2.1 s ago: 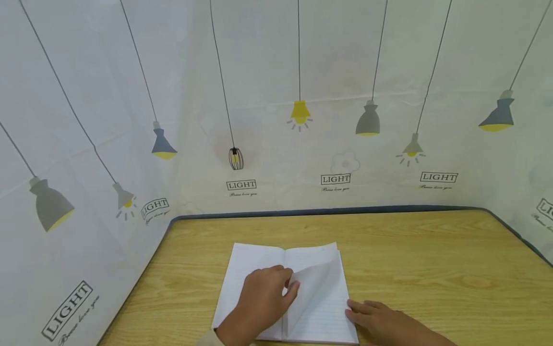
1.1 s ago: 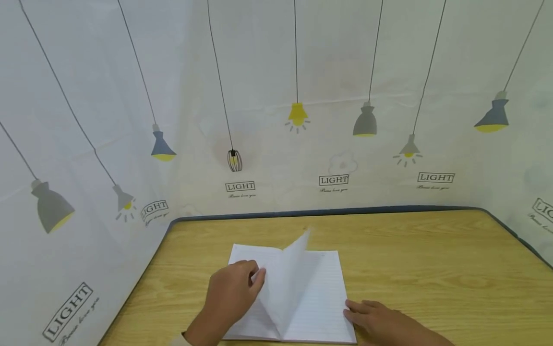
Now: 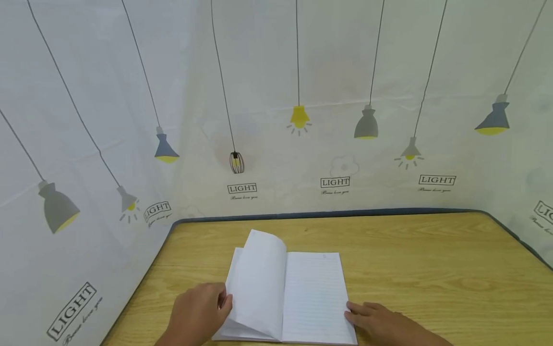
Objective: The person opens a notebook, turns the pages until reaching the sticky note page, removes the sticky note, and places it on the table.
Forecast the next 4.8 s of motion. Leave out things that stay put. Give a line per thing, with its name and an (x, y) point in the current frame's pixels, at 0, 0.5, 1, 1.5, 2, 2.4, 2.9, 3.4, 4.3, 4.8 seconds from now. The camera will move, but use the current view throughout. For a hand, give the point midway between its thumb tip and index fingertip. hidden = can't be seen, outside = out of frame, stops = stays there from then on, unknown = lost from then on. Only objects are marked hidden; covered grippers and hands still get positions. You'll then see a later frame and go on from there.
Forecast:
left hand: (230, 298) (225, 304) (224, 309) (223, 313) (224, 315) (224, 316) (224, 318) (222, 318) (258, 295) (283, 297)

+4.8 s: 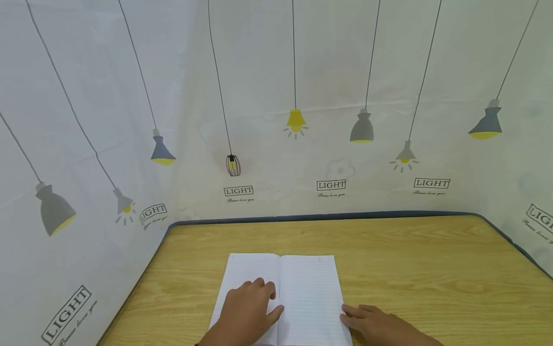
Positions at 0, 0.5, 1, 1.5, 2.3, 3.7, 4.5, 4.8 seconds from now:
left hand: (278, 300) (301, 314) (301, 323) (301, 321) (301, 320) (297, 320) stops

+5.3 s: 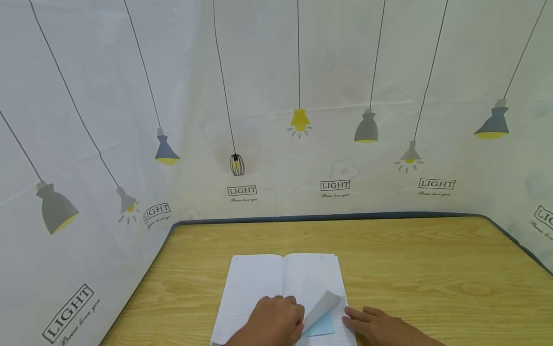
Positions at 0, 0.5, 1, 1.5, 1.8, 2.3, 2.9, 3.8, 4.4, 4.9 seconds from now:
left hand: (300, 317) (300, 310) (295, 293) (283, 286) (272, 284) (255, 292) (239, 301) (228, 315) (222, 322) (224, 326)

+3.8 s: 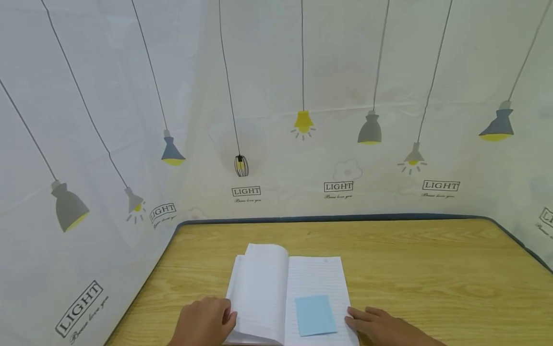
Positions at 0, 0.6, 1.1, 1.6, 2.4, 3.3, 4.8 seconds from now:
left hand: (233, 313) (226, 320) (228, 324) (226, 322) (291, 306) (291, 315) (291, 315)
right hand: (347, 329) (349, 330) (349, 330) (348, 331) (349, 330) (317, 319) (310, 322)

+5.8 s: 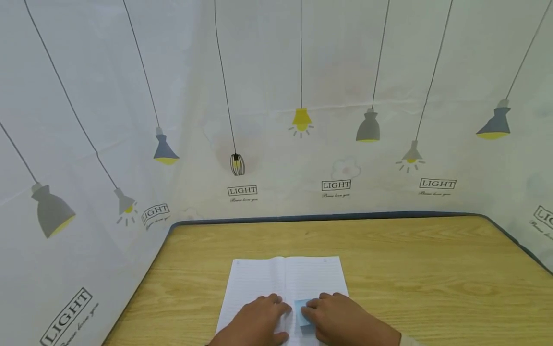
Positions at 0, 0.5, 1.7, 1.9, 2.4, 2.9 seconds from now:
light blue sticky note: (307, 312) (304, 309) (330, 272) (340, 268) (359, 288) (363, 304)
right hand: (311, 315) (308, 310) (330, 267) (344, 267) (364, 288) (368, 303)

